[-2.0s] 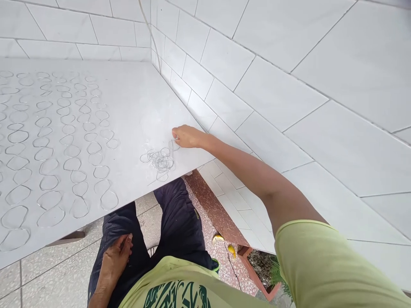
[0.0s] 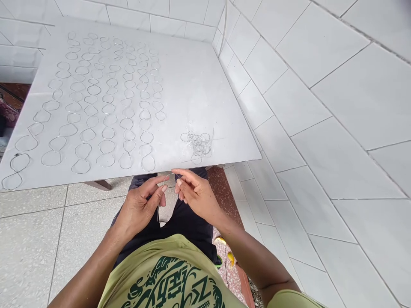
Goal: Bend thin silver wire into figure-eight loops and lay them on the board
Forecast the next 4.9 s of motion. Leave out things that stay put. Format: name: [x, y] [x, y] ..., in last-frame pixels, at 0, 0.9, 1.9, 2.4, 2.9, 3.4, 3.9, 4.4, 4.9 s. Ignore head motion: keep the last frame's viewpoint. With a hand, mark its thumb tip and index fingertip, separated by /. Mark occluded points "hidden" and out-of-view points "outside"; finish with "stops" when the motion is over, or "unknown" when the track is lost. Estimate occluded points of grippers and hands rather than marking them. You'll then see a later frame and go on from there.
single thin silver wire: [168, 177] [159, 193] [157, 206] [163, 200] [162, 203] [163, 214] [157, 204] [165, 225] [165, 232]
left hand: [165, 189]/[169, 179] [157, 193]/[163, 191] [160, 202]/[163, 209] [162, 203]/[165, 208] [165, 207]/[162, 215] [150, 217]/[151, 207] [155, 200]/[158, 200] [166, 222]/[166, 228] [167, 237]/[166, 245]
right hand: [178, 183]/[170, 173] [169, 201]/[164, 202] [166, 197]/[161, 193] [167, 200]/[165, 204] [166, 204]/[166, 207] [170, 187]/[172, 191] [158, 202]/[159, 206] [159, 211]/[154, 208] [160, 207]/[165, 202]

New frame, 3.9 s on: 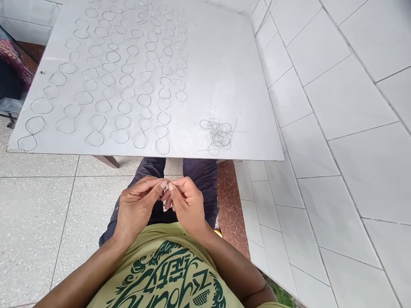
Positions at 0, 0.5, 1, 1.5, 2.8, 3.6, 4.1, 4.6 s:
single thin silver wire: [167, 188] [174, 211] [174, 218] [170, 220] [170, 220] [160, 186] [162, 193] [162, 202]
left hand: [166, 185]/[168, 185] [177, 209]/[175, 214] [177, 224]/[174, 231] [173, 213]/[171, 220] [174, 214]/[169, 223] [164, 193]/[161, 202] [167, 199]/[160, 207] [170, 204]/[163, 209]
right hand: [169, 186]/[169, 190] [170, 196]/[165, 193] [172, 192]/[177, 187] [182, 178]/[173, 173] [178, 181]/[168, 179] [175, 179]/[165, 175] [169, 185]/[165, 177] [167, 190]/[171, 195]

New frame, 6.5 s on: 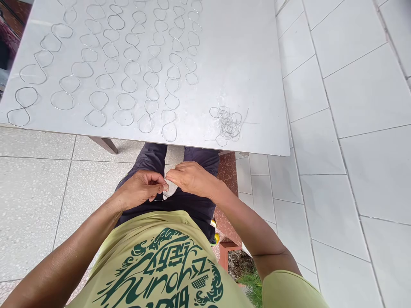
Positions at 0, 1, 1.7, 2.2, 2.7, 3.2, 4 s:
single thin silver wire: [165, 183] [167, 182] [170, 173] [169, 170] [163, 167] [161, 166] [164, 163]
left hand: [170, 187]/[165, 192] [169, 182]/[163, 187] [163, 164]/[170, 180] [170, 172]/[165, 182] [165, 172]/[163, 181] [164, 172]/[166, 179] [163, 168]/[165, 173]
right hand: [168, 177]/[174, 183] [172, 183]/[177, 184] [174, 174]/[177, 177] [172, 173]/[175, 175] [171, 164]/[165, 164] [175, 161]/[170, 164] [184, 152]/[179, 154]

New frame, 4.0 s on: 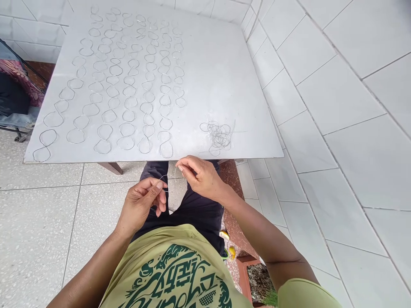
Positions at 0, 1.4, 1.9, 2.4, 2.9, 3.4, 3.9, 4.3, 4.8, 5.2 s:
single thin silver wire: [164, 179] [173, 172] [174, 166] [182, 114] stops
tangled bunch of silver wires: [219, 136] [219, 136] [219, 136] [219, 136] [219, 136] [219, 136] [219, 136] [227, 116] [232, 102] [231, 104]
left hand: [164, 183]/[167, 188] [172, 180]/[174, 182] [173, 173]/[177, 176] [170, 193]/[172, 195] [165, 193]/[166, 194] [165, 194]/[164, 194] [168, 196]/[165, 194] stops
right hand: [182, 167]/[177, 169] [187, 152]/[182, 167] [182, 170]/[184, 179] [189, 114]/[191, 121] [182, 123]/[189, 126] [239, 103]/[241, 107] [231, 135]/[231, 136] [225, 128]/[224, 118] [243, 108]/[241, 104] [245, 111]/[239, 116]

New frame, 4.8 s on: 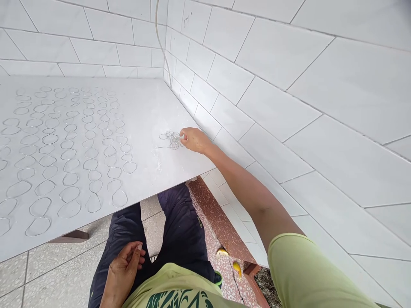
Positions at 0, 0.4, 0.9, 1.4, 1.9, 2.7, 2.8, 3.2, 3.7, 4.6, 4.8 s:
tangled bunch of silver wires: [173, 139] [172, 141] [173, 142] [173, 143] [176, 143] [181, 146] [182, 147] [189, 143] [182, 142] [181, 149] [181, 149]
left hand: [141, 246]/[142, 246] [141, 248]/[142, 247] [143, 247]/[143, 247] [142, 248]/[143, 248] [142, 249]/[142, 249] [145, 251]/[147, 246] [147, 247]/[149, 242] [155, 233]/[155, 228] [179, 149]/[164, 134] [177, 152]/[177, 145] [178, 153]/[176, 145]
right hand: [182, 141]/[181, 139] [185, 143]/[183, 148] [192, 133]/[190, 135] [189, 137]/[191, 143] [191, 132]/[188, 135] [193, 145]/[191, 146] [195, 146]/[192, 145] [201, 144]/[195, 143] [196, 146]/[190, 147] [189, 150]/[185, 150] [188, 149]/[186, 148]

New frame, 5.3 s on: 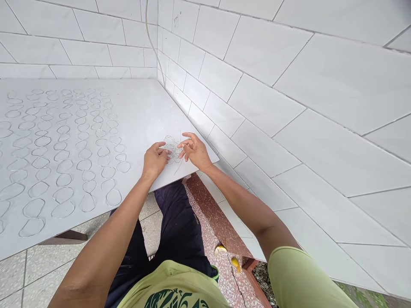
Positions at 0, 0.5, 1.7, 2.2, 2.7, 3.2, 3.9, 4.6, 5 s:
tangled bunch of silver wires: [173, 149] [172, 151] [172, 152] [172, 154] [171, 151] [170, 154] [173, 156] [177, 158] [180, 151]
left hand: [167, 153]/[167, 144] [167, 154]/[168, 147] [169, 157]/[171, 150] [169, 156]/[170, 149] [164, 155]/[167, 150] [167, 151]/[169, 157] [168, 152]/[169, 155] [172, 153]/[171, 155] [174, 148]/[172, 147]
right hand: [182, 144]/[181, 138] [178, 145]/[180, 146] [174, 142]/[178, 142] [173, 146]/[175, 145] [176, 143]/[180, 144] [175, 145]/[179, 145] [178, 149]/[180, 149] [181, 157]/[184, 156] [194, 145]/[195, 146]

